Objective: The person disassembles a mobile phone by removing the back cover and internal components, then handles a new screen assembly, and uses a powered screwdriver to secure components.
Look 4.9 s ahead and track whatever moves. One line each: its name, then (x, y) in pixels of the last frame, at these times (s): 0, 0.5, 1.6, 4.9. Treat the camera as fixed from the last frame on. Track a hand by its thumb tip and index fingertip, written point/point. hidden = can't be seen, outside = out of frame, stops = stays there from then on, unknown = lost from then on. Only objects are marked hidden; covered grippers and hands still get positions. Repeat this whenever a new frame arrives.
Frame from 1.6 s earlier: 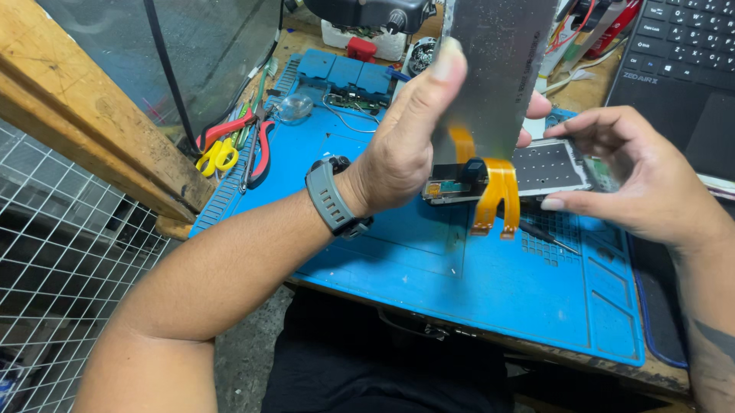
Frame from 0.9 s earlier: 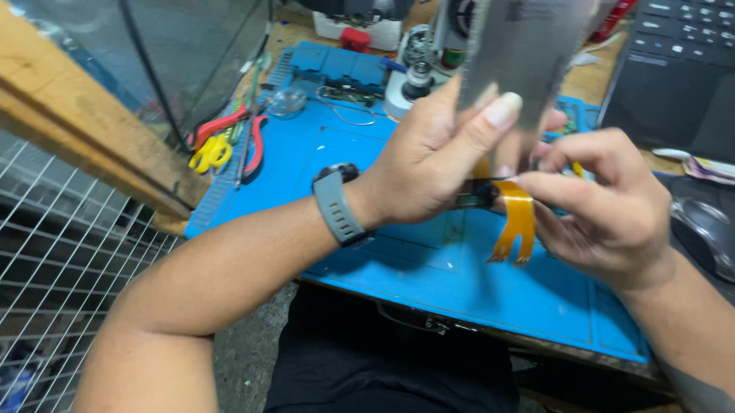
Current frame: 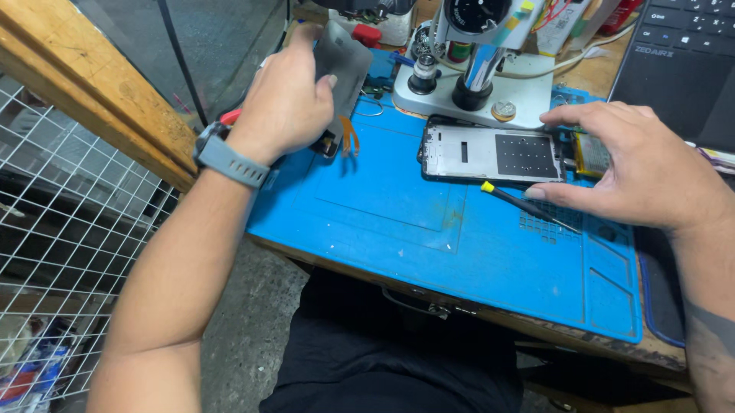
phone screen assembly with orange flex cable: (339, 80) (341, 89) (340, 121) (340, 121)
silver phone midframe with black patch: (491, 154) (503, 152) (441, 209) (446, 239)
left hand: (329, 81)/(318, 30) (328, 60)/(318, 36) (426, 397)/(452, 396) unknown
right hand: (535, 196)/(550, 121) (533, 196)/(551, 126) (494, 261)/(515, 189) (690, 309)/(722, 273)

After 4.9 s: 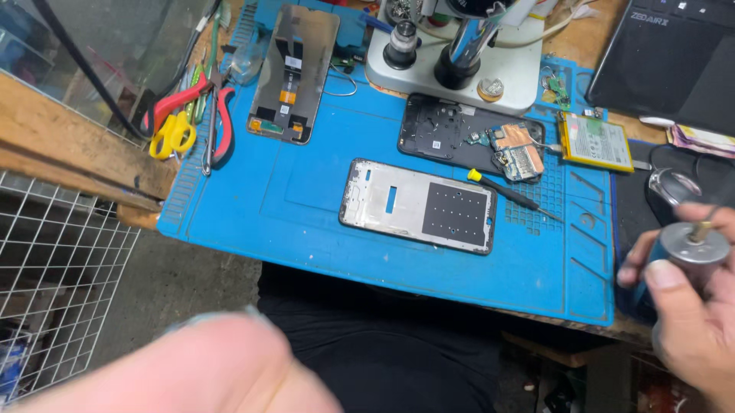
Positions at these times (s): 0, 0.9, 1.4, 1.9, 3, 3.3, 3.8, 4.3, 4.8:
silver phone midframe with black patch: (418, 206) (403, 229) stops
powered screwdriver with long thin shaft: (683, 264) (623, 317) (616, 315) (616, 300) (602, 280) (599, 278) (595, 274) (588, 267) (576, 262)
right hand: (648, 269)/(678, 232) (601, 330)/(615, 272) (599, 329)/(613, 278) (603, 313)/(610, 260) (590, 296)/(593, 242) (588, 293)/(590, 240) (585, 292)/(585, 237) (577, 286)/(579, 233) (560, 279)/(567, 229)

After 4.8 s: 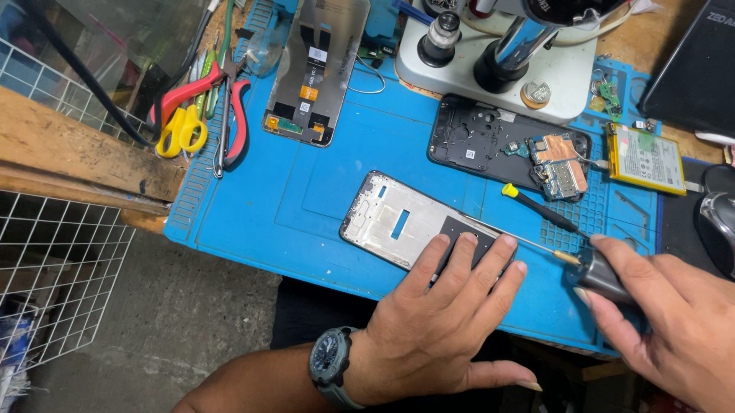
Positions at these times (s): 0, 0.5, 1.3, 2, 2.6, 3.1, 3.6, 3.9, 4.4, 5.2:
powered screwdriver with long thin shaft: (604, 274) (596, 267) (592, 260) (614, 270) (607, 355) (673, 311) (610, 256) (601, 252) (588, 237) (580, 223)
left hand: (535, 383)/(513, 262) (535, 383)/(516, 262) (536, 383)/(507, 250) (539, 375)/(491, 248) (464, 376)/(436, 354) (425, 353)/(388, 340) (502, 354)/(479, 244) (509, 358)/(470, 235) (518, 363)/(472, 232) (523, 361)/(474, 230)
right hand: (584, 290)/(598, 239) (579, 284)/(591, 232) (577, 275)/(584, 220) (593, 289)/(605, 231) (601, 369)/(595, 306) (639, 328)/(642, 265) (596, 276)/(599, 219) (593, 274)/(590, 215) (581, 255)/(576, 201) (569, 244)/(564, 182)

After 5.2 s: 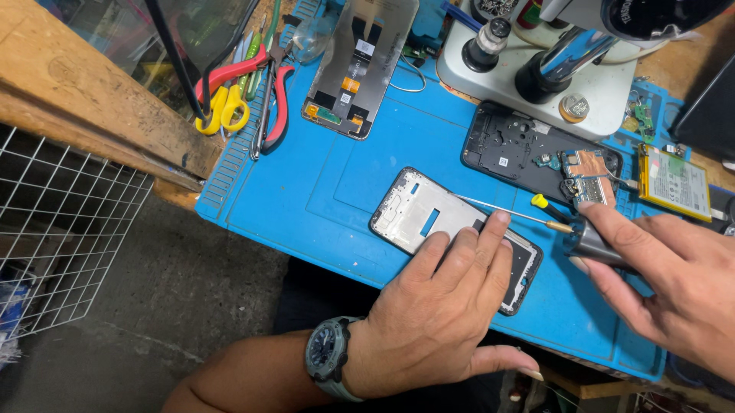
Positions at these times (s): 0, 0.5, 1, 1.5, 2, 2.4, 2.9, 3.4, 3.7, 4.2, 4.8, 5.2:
silver phone midframe with black patch: (455, 239) (456, 240) (456, 240) (457, 241) (457, 241) (457, 241) (457, 241) (457, 240) (440, 231) (463, 243) (437, 233) (437, 233)
powered screwdriver with long thin shaft: (597, 242) (590, 237) (583, 230) (576, 224) (567, 220) (560, 213) (561, 193) (639, 215) (682, 243) (697, 264) (622, 328) (620, 352)
left hand: (537, 372)/(497, 238) (538, 372)/(496, 242) (536, 369)/(497, 243) (536, 369)/(500, 243) (538, 369)/(501, 244) (538, 368)/(501, 244) (537, 365)/(502, 243) (521, 343)/(532, 230) (517, 332)/(532, 240) (502, 363)/(533, 317) (470, 361)/(481, 321) (470, 352)/(444, 326)
right hand: (583, 262)/(586, 200) (576, 255)/(575, 197) (568, 251)/(569, 193) (558, 245)/(559, 187) (547, 239)/(551, 179) (542, 232)/(549, 179) (550, 215)/(547, 161) (612, 233)/(631, 167) (653, 257)/(678, 202) (660, 274)/(691, 229) (610, 341)/(623, 284) (622, 359)/(631, 314)

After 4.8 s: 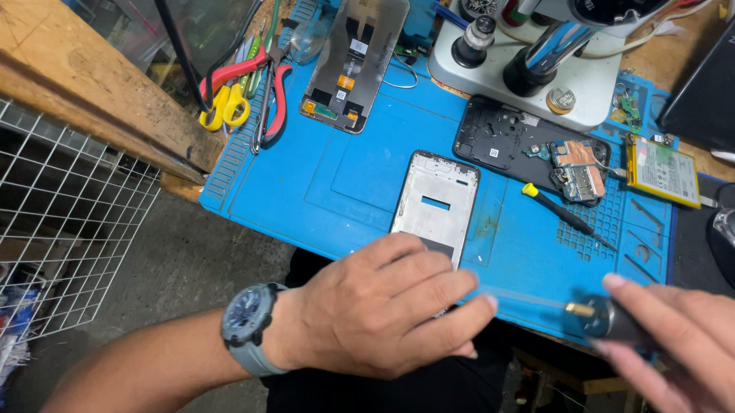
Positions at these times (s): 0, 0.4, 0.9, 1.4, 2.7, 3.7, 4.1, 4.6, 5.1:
silver phone midframe with black patch: (431, 227) (431, 227) (432, 230) (408, 224) (395, 203) stops
powered screwdriver with long thin shaft: (620, 321) (620, 346) (645, 257) (622, 252) (617, 281) (612, 264) (609, 254) (607, 246) (601, 237)
left hand: (465, 348)/(474, 308) (465, 340)/(440, 316) (472, 327)/(465, 231) (450, 279)/(464, 206) (402, 248)/(450, 204) (407, 254)/(454, 205) stops
right hand: (609, 335)/(619, 277) (623, 354)/(629, 308) (633, 279)/(650, 228) (613, 272)/(617, 215) (603, 299)/(610, 245) (602, 278)/(608, 228) (598, 274)/(605, 219) (597, 268)/(603, 210) (595, 258)/(605, 200)

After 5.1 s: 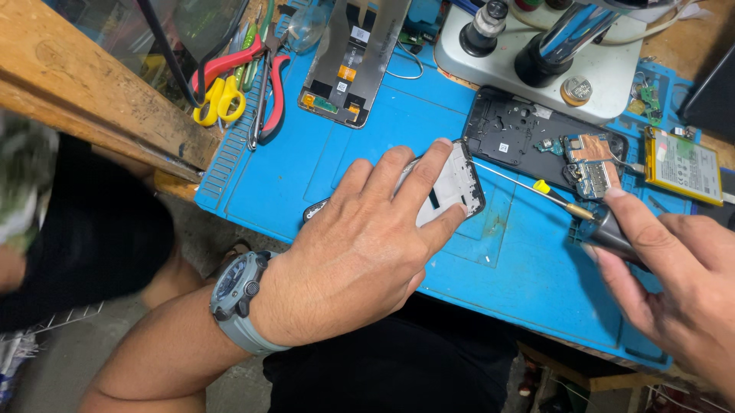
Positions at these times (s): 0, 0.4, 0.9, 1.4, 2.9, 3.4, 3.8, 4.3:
silver phone midframe with black patch: (400, 202) (398, 204) (420, 246) (419, 243) (421, 226) stops
powered screwdriver with long thin shaft: (613, 232) (658, 244) (649, 311) (624, 285) (667, 297) (668, 322) (676, 323) (665, 318)
left hand: (411, 248)/(460, 201) (408, 260)/(462, 206) (454, 302)/(482, 237) (458, 284)/(498, 218) (455, 278)/(501, 245) (502, 316)/(492, 233) (496, 311)/(505, 251) (498, 307)/(515, 248)
right hand: (606, 253)/(618, 193) (630, 261)/(659, 198) (615, 319)/(646, 270) (618, 306)/(634, 257) (629, 305)/(662, 253) (653, 341)/(668, 287) (682, 348)/(667, 300) (657, 335)/(669, 288)

